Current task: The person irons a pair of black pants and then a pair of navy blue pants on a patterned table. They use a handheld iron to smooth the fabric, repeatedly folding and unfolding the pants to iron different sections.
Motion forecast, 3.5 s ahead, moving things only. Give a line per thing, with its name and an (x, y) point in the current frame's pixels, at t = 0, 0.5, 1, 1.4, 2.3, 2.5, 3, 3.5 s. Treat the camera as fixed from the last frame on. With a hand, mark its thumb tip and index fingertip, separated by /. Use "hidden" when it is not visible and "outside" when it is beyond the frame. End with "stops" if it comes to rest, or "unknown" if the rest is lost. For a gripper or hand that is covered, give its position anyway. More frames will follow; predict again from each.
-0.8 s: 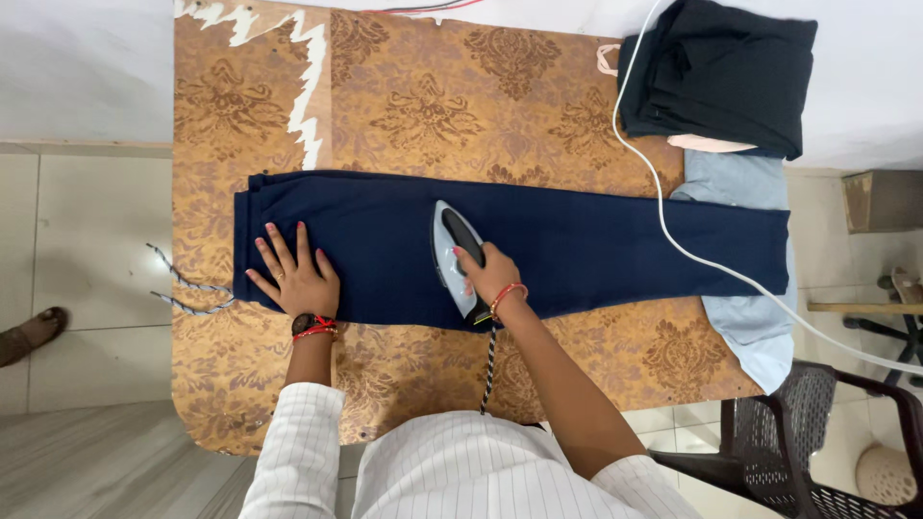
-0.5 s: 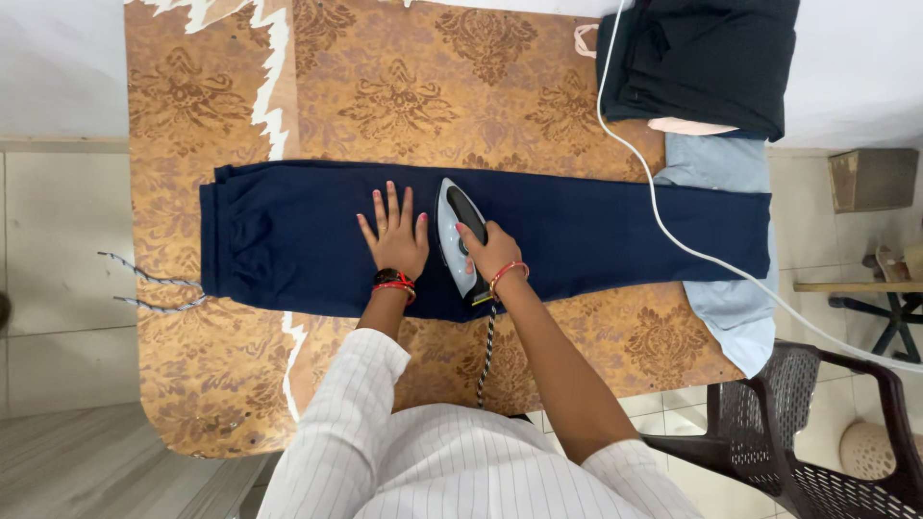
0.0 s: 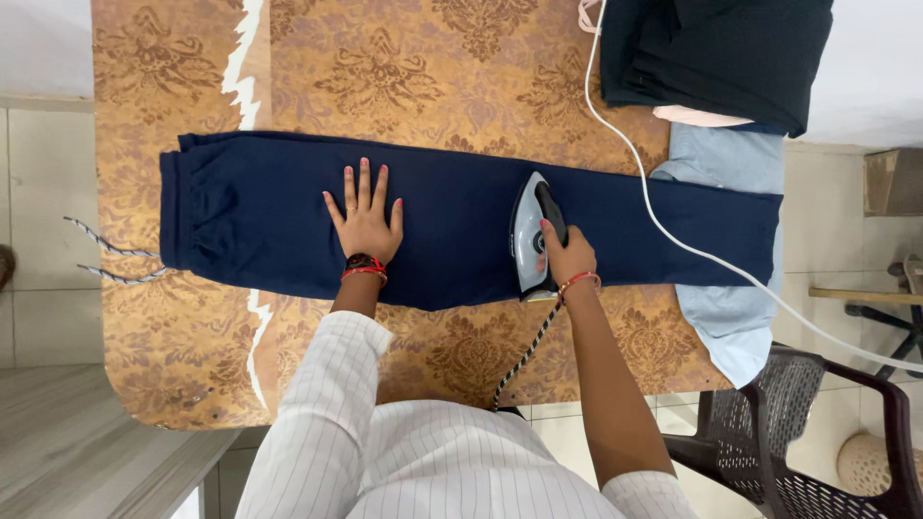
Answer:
blue and black clothes iron: (535, 238) (611, 253) (672, 253) (732, 262) (626, 328) stops
navy blue pants: (469, 228) (469, 228) (469, 228) (469, 228) (469, 228) (469, 228) (461, 217) (442, 208)
left hand: (397, 202)/(383, 167) (479, 206)/(464, 171) (516, 223)/(508, 189) (516, 222)/(509, 187) (513, 219)/(504, 185) (512, 218)/(503, 184) (513, 224)/(497, 179) (449, 187)/(452, 179)
right hand: (544, 220)/(554, 244) (621, 239)/(625, 260) (684, 246)/(687, 269) (755, 246)/(748, 268) (637, 345)/(639, 335) (707, 294)/(711, 288) (730, 263)/(742, 270) (663, 197)/(682, 193)

